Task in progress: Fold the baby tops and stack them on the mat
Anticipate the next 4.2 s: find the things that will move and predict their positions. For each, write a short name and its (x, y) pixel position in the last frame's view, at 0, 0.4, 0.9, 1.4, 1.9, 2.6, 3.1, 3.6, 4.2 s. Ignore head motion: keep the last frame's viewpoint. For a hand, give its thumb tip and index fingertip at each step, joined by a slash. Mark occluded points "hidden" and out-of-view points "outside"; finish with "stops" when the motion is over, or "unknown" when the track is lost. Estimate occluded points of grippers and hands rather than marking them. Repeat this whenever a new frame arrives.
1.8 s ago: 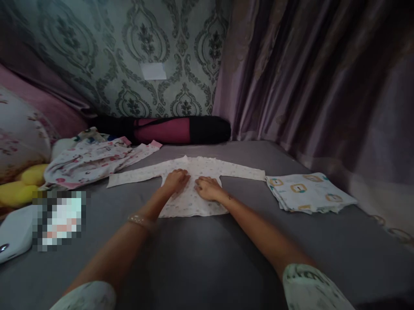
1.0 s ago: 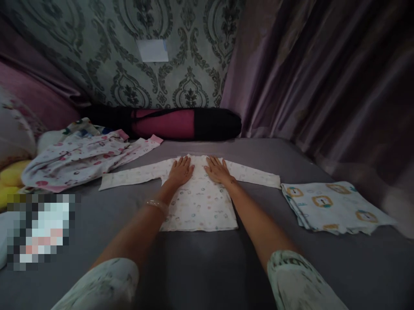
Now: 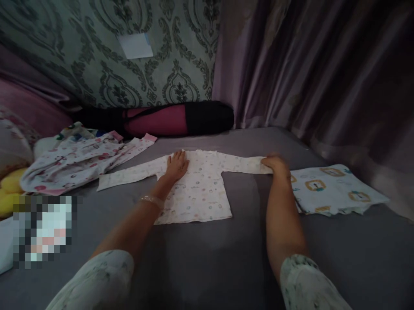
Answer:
left hand: (188, 161)/(186, 152) (218, 165)/(219, 158) (222, 166)/(220, 154) (219, 164)/(213, 151) (175, 158)/(177, 157) (177, 153)/(177, 156) (172, 161)/(169, 151) (171, 164)/(172, 161) (179, 166)/(177, 160)
right hand: (264, 161)/(262, 160) (258, 144)/(261, 144) (254, 132)/(256, 132) (235, 131)/(237, 130) (213, 135)/(214, 131) (187, 154)/(185, 157) (203, 161)/(210, 153) (203, 161)/(210, 153) (183, 165)/(184, 157)

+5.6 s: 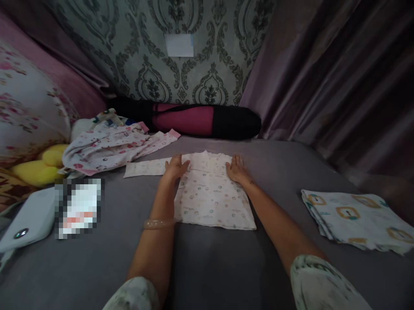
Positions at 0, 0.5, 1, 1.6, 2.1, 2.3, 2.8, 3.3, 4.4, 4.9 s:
right hand: (228, 163)/(234, 157) (217, 161)/(221, 154) (198, 160)/(204, 153) (191, 160)/(195, 152) (188, 162)/(189, 154) (188, 162)/(187, 161) (182, 170)/(187, 157) (187, 165)/(189, 152) unknown

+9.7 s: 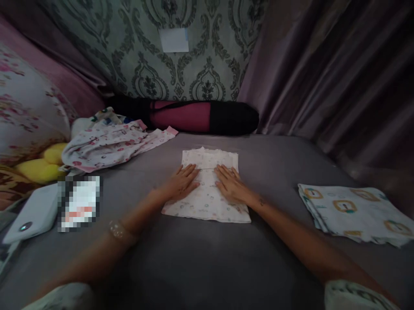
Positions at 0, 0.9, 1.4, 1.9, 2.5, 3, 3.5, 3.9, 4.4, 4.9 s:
white patterned long-sleeve baby top: (208, 184) (208, 184) (208, 188) (209, 187) (209, 185) (208, 187) (209, 175) (211, 166) stops
left hand: (198, 183)/(199, 170) (177, 208)/(181, 190) (175, 221)/(179, 213) unknown
right hand: (217, 181)/(214, 169) (232, 222)/(223, 203) (249, 227)/(237, 223) (252, 221)/(235, 214) (248, 220)/(237, 215) (251, 221)/(240, 216) (251, 187)/(245, 185) (243, 161)/(240, 156) (240, 155)/(237, 153) (238, 155)/(239, 156)

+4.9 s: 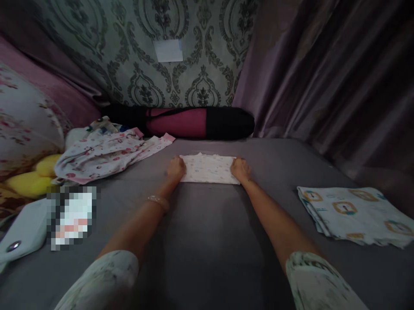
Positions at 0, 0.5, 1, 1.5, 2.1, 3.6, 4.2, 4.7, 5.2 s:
left hand: (182, 160)/(179, 161) (204, 166)/(203, 160) (205, 168)/(204, 159) (203, 167)/(199, 159) (198, 166)/(192, 159) (188, 168)/(187, 161) stops
right hand: (236, 160)/(237, 160) (211, 165)/(210, 157) (206, 169)/(205, 160) (210, 168)/(209, 159) (215, 165)/(217, 156) (220, 164)/(225, 157) (213, 163)/(216, 156) (210, 165)/(213, 158) (201, 167)/(202, 159)

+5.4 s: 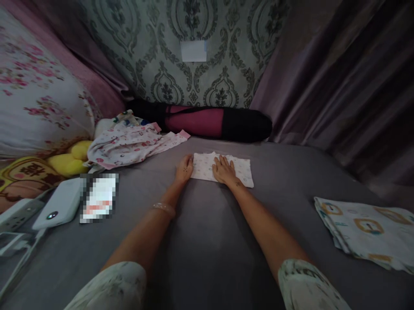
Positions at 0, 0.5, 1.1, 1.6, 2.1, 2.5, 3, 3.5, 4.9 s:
left hand: (190, 159)/(192, 155) (184, 160)/(188, 154) (183, 159)/(187, 154) (182, 154)/(188, 154) (181, 153)/(188, 154) (185, 154)/(191, 154) (195, 158)/(197, 156) (199, 164)/(200, 159) (203, 165)/(202, 160)
right hand: (213, 165)/(215, 158) (207, 162)/(211, 155) (197, 162)/(200, 155) (190, 161)/(193, 154) (190, 160)/(192, 155) (197, 163)/(198, 156) (208, 162)/(210, 155) (215, 162)/(216, 155) (235, 165)/(239, 159)

